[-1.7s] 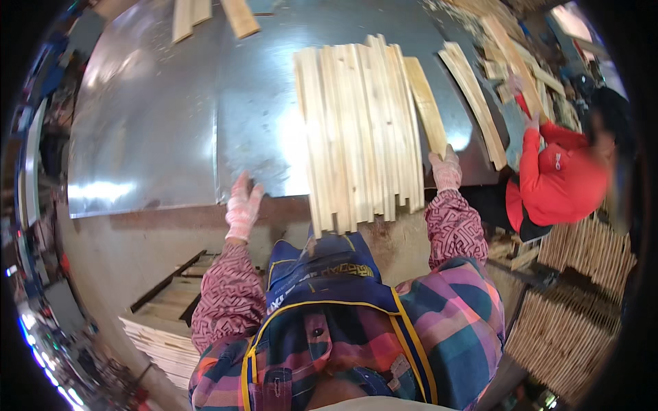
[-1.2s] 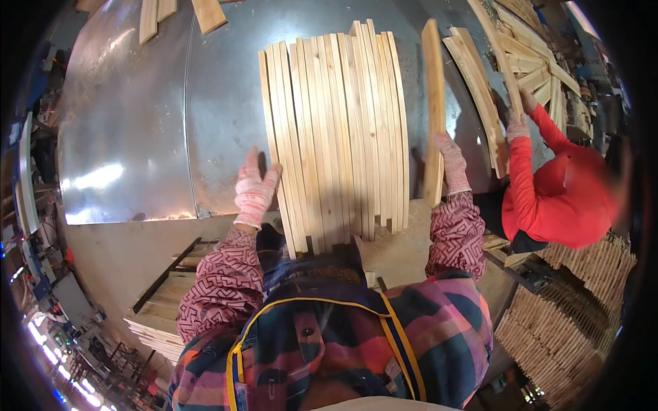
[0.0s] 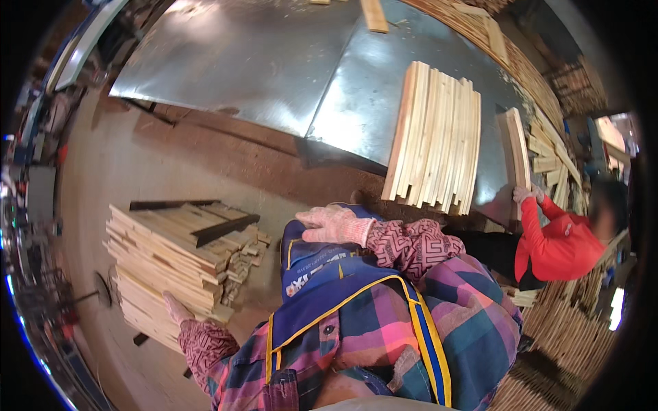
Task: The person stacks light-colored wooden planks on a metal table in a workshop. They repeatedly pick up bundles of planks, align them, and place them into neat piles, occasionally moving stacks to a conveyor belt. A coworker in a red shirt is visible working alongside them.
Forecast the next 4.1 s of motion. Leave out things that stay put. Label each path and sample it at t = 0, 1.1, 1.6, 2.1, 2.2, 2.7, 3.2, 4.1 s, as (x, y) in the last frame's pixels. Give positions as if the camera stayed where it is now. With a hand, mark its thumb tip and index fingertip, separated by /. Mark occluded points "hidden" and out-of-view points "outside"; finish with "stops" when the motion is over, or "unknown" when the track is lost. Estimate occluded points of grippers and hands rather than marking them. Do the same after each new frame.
large bundle of pale planks: (436, 139) (430, 130) (435, 137) (427, 151) (424, 157) (438, 152) (441, 137) (441, 142)
few pale wooden planks: hidden hidden hidden hidden hidden (459, 180) (453, 188) (389, 105)
curved wooden plank: hidden hidden (495, 151) (495, 151) (495, 151) (495, 151) (495, 151) (479, 115)
left hand: (164, 298)/(165, 300) (419, 156)/(409, 124) (417, 155)/(409, 123) (419, 150)/(409, 119) (420, 149)/(410, 118) (421, 149)/(411, 120) (444, 160)/(438, 132) (398, 126)/(399, 116)
right hand: (308, 236)/(302, 215) (458, 87)/(480, 95) (461, 154)/(479, 151) (451, 186)/(450, 182) (454, 183)/(454, 183) (464, 197)/(460, 205) (444, 248)/(437, 248) (474, 156)/(474, 159)

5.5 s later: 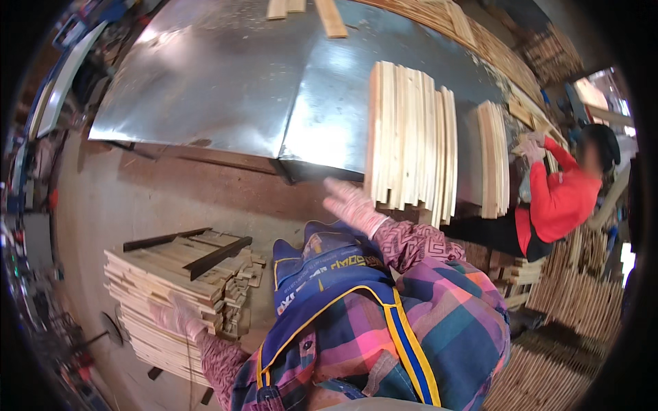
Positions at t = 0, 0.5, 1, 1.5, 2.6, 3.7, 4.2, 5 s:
large bundle of pale planks: (411, 142) (411, 142) (401, 128) (413, 9) (354, 117) stops
pale wooden plank: hidden hidden hidden hidden hidden (458, 126) (453, 126) (430, 132)
small bundle of pale planks: (493, 157) (493, 157) (493, 157) (493, 157) (493, 157) (493, 157) (491, 148) (448, 144)
left hand: (173, 290)/(155, 291) (326, 120)/(317, 114) (359, 101)/(354, 104) outside (285, 214)/(289, 208) (409, 193)/(396, 180) (454, 176)/(436, 149) (408, 190)/(407, 163)
right hand: (331, 205)/(333, 183) (445, 145)/(453, 154) (427, 118)/(438, 136) (472, 44)/(473, 43) (381, 227)/(380, 225) (489, 204)/(514, 200) (497, 167)/(511, 175) (437, 142)/(467, 146)

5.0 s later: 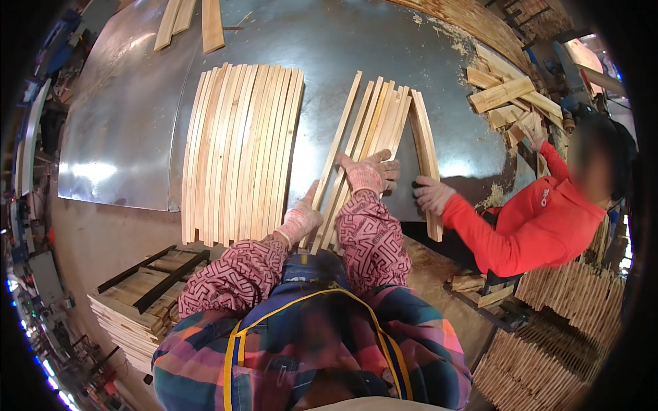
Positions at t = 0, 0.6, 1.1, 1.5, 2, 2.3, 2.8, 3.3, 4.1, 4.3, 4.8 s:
pale wooden plank: (335, 149) (334, 155) (338, 154) (328, 124) (221, 141) (222, 148) (222, 148) (222, 148) hidden hidden hidden
small bundle of pale planks: (368, 154) (364, 167) (366, 170) (379, 164) (371, 169) (373, 167) (366, 175) (350, 165) (337, 165) (342, 166) (350, 174)
pair of curved wooden planks: (426, 159) (428, 154) (402, 171) (347, 133) (232, 146) (231, 153) (231, 153) (231, 153) hidden hidden hidden
pale wooden plank: hidden hidden hidden hidden hidden hidden hidden hidden (313, 175) (313, 175) (325, 164)
left hand: (316, 219)/(317, 185) (328, 219)/(315, 184) (325, 215)/(318, 179) (334, 215)/(315, 164) (215, 203)/(199, 173) (356, 214)/(335, 164) (333, 192)/(321, 157) (318, 193)/(320, 184) (295, 169)/(295, 154) (338, 158)/(355, 146) (318, 175)/(335, 162)
right hand: (344, 160)/(392, 155) (433, 194)/(459, 189) (386, 208)/(387, 208) (306, 235)/(308, 213) (371, 180)/(410, 170) (363, 185)/(402, 170) (395, 189)/(392, 173) (373, 171)/(375, 175) (332, 172)/(347, 168) (343, 175)/(353, 174) (356, 196)/(351, 190)

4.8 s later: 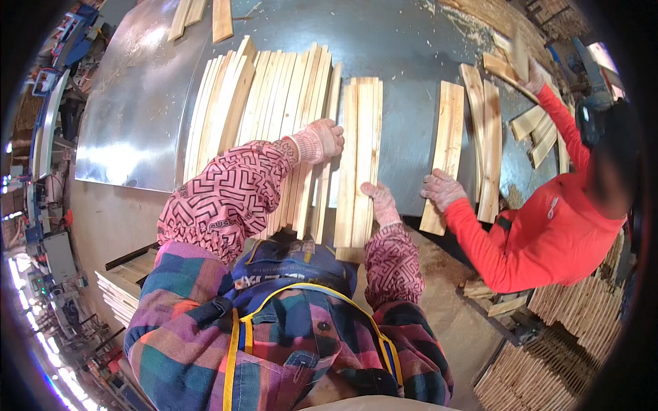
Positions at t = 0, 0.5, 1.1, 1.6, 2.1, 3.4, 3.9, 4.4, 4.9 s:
small bundle of pale planks: (358, 162) (326, 146) (333, 144) (348, 147) (319, 135) (318, 145) stops
pale wooden plank: (328, 149) (264, 66) (233, 136) (233, 136) (233, 136) (233, 136) hidden hidden hidden
honey-colored wooden plank: hidden hidden hidden (333, 141) (280, 148) (351, 142) hidden hidden hidden
curved wooden plank: (445, 154) (445, 154) (445, 154) (445, 154) (445, 154) (445, 154) (420, 148) (302, 122) hidden
left hand: (323, 161)/(341, 149) (274, 69)/(265, 50) (299, 147)/(289, 113) (328, 171)/(331, 149) (271, 192)/(274, 180) (216, 195)/(203, 173) (230, 173)/(207, 137) (229, 153)/(207, 129) (241, 163)/(215, 127)
right hand: (363, 185)/(359, 180) (322, 166)/(335, 151) (318, 165)/(362, 139) (342, 184)/(382, 159) (304, 169)/(334, 141) (337, 185)/(361, 176) (386, 173)/(418, 163) (279, 143)/(298, 138) (458, 223)/(484, 235)

